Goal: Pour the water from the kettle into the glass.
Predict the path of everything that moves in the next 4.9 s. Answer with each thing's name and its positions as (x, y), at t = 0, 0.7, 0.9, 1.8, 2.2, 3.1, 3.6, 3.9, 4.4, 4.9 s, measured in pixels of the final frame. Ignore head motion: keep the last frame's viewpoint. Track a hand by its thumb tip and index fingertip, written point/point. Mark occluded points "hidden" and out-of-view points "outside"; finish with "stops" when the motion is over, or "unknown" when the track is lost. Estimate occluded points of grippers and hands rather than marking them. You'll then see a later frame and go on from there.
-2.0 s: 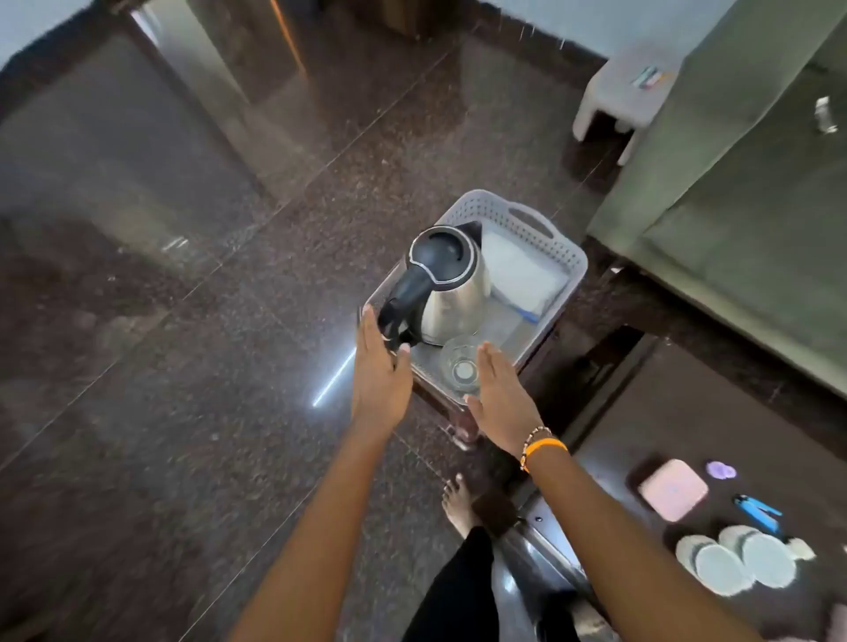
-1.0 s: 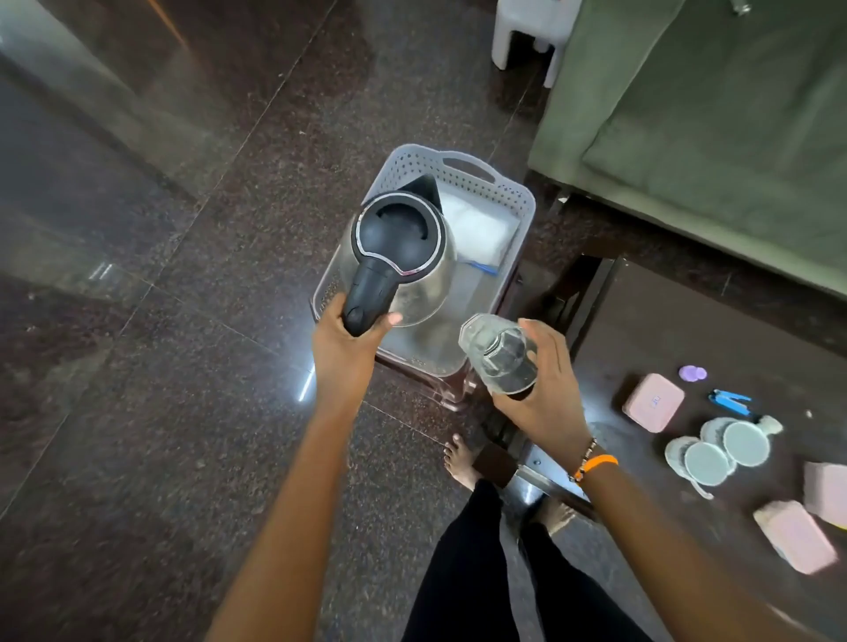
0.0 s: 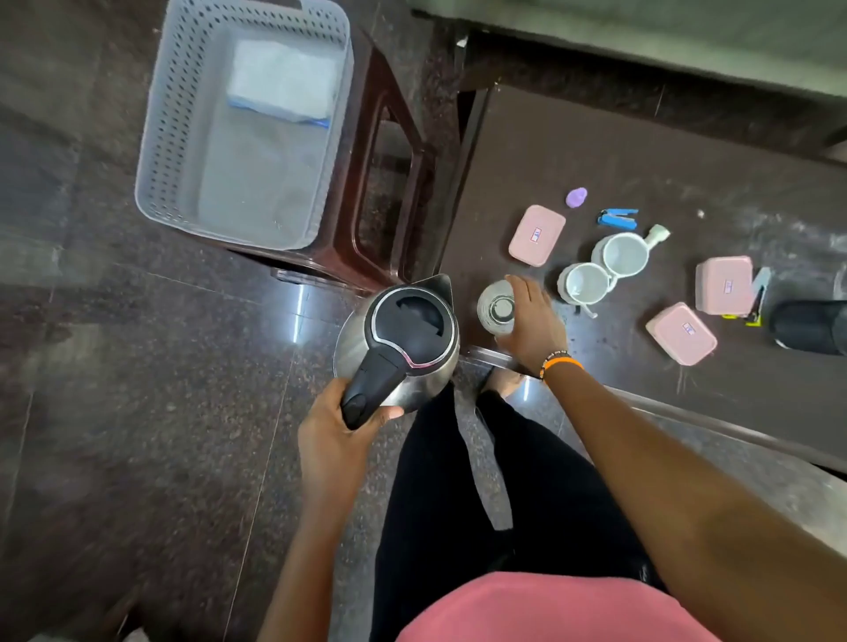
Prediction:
steel electric kettle: (400, 344) (452, 367) (464, 371) (490, 374) (487, 371) (480, 372) stops
left hand: (399, 407)/(368, 409) (463, 411)/(426, 402) (478, 408)/(439, 398) (498, 373)/(459, 394) (500, 369)/(455, 383) (500, 365)/(455, 374) (499, 364)/(454, 369) (500, 362)/(453, 364) stops
right hand: (500, 335)/(509, 280) (529, 352)/(539, 297) (536, 359)/(539, 300) (551, 360)/(538, 300) stops

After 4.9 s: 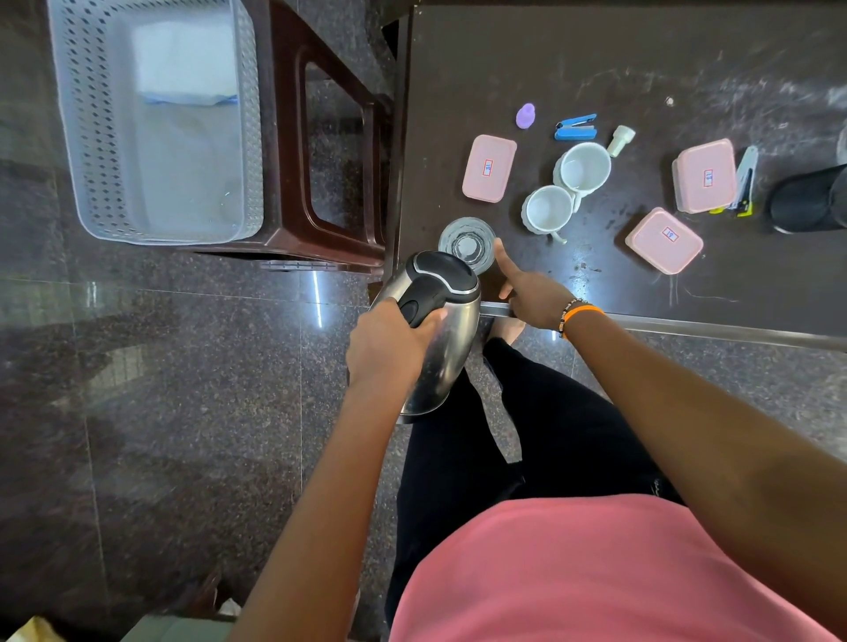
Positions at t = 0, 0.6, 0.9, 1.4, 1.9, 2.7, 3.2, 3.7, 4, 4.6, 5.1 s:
left hand: (445, 306)/(406, 319) (447, 302)/(409, 314) (445, 302)/(408, 313) (447, 301)/(409, 313) (447, 297)/(409, 309) (446, 298)/(412, 310) (449, 296)/(413, 308) (451, 292)/(412, 303) stops

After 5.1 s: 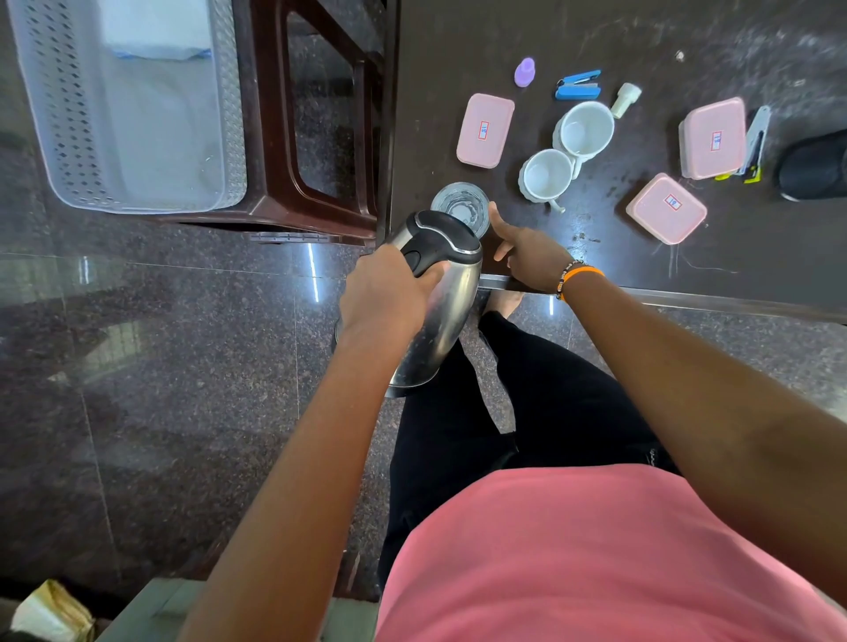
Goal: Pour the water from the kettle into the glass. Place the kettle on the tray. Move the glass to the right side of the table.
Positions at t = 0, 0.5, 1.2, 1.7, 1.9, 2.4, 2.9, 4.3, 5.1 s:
steel electric kettle: (422, 298) (423, 298) (426, 296) (423, 297) (422, 294) (405, 263) (225, 185) (126, 120) (126, 120)
left hand: (446, 258)/(405, 270) (447, 256)/(404, 268) (444, 255)/(405, 269) (429, 274)/(403, 300) (430, 287)/(398, 307) (379, 328)/(349, 320) (115, 287)/(105, 286) (53, 151)/(13, 133) (395, 242)/(407, 237)
right hand: (520, 260)/(488, 205) (519, 259)/(487, 204) (517, 259)/(488, 202) (520, 258)/(489, 202) (520, 257)/(489, 200) (475, 239)/(456, 200) (306, 172)/(273, 158) (224, 156)/(222, 132) (464, 248)/(448, 192)

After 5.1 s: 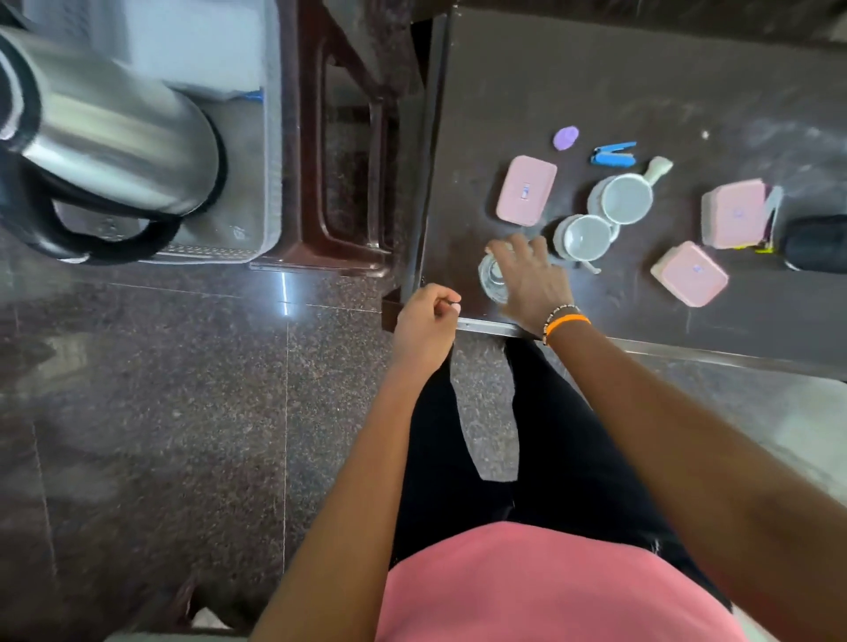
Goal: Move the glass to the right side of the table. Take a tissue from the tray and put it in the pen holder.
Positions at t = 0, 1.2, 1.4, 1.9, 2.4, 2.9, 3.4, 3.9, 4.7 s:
clear drinking glass: (498, 275) (696, 139) (680, 144) (708, 142) (698, 146) stops
zip bag with blue seal: (196, 48) (196, 48) (196, 48) (196, 48) (196, 48) (196, 48) outside (371, 133) (643, 236)
left hand: (450, 306)/(461, 300) (664, 204)/(663, 192) (663, 200)/(660, 186) (652, 196)/(655, 187) (391, 206)/(395, 187) (205, 207)/(197, 191) (192, 171)/(185, 152) (377, 152)/(379, 164) (612, 253)/(613, 266)
right hand: (508, 307)/(494, 252) (717, 172)/(750, 101) (700, 177)/(735, 106) (705, 158)/(725, 107) (444, 177)/(431, 163) (226, 140)/(244, 114) (202, 46)/(203, 50) (408, 198)/(417, 173) (690, 243)/(721, 217)

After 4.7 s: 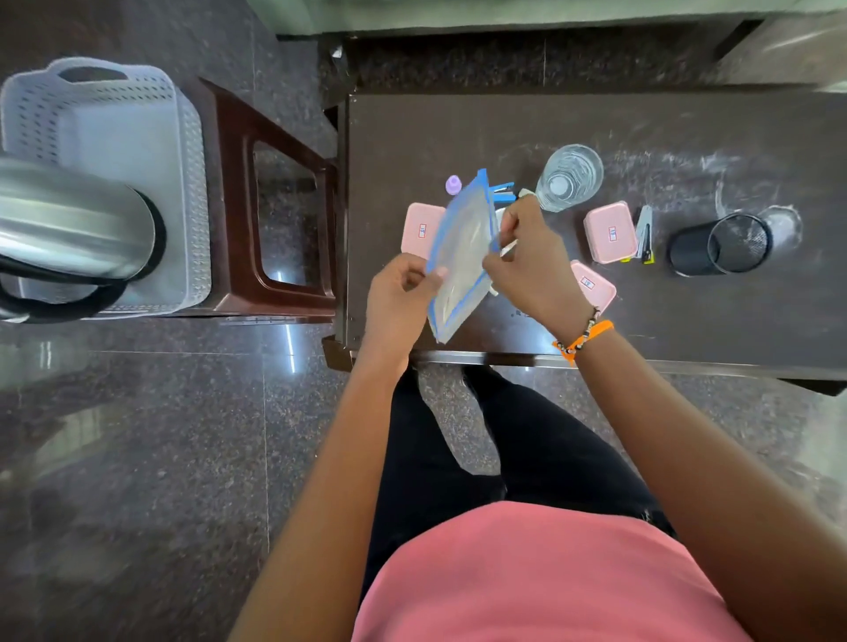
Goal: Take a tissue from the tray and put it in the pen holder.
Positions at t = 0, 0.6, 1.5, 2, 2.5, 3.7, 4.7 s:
zip bag with blue seal: (463, 254) (461, 229) (526, 247) (554, 278) (518, 279) (604, 295) (529, 307)
folded white tissue: hidden hidden hidden hidden (529, 254) (651, 238) (717, 237)
left hand: (439, 270)/(435, 280) (476, 273)/(482, 272) (428, 198)/(408, 194) (452, 225)/(479, 236) (438, 251)/(443, 262) (618, 248)/(618, 248) (513, 299)/(497, 255)
right hand: (498, 255)/(507, 232) (481, 270)/(456, 256) (541, 309)/(514, 280) unknown

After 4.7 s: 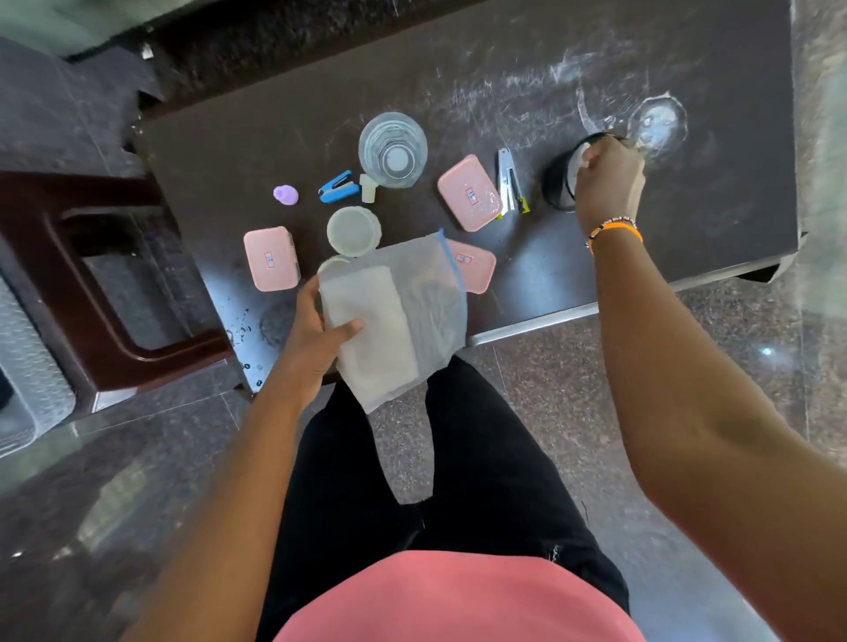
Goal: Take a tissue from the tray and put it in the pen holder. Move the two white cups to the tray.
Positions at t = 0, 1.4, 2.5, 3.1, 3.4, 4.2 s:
zip bag with blue seal: (393, 318) (342, 325) (342, 325) (342, 325) (315, 351) (293, 347)
folded white tissue: (578, 168) (578, 149) (457, 128) stops
black mesh pen holder: (566, 177) (570, 155) (456, 127) (462, 132) stops
left hand: (362, 323)/(334, 277) (420, 279)/(426, 257) (394, 248)/(396, 227) (371, 321)/(378, 303) (330, 349)/(330, 319) (322, 325)/(323, 295)
right hand: (602, 160)/(597, 157) (563, 177)/(630, 112) (447, 161)/(484, 82) (403, 295)/(396, 293) (383, 329)/(371, 329) (370, 282)/(354, 257)

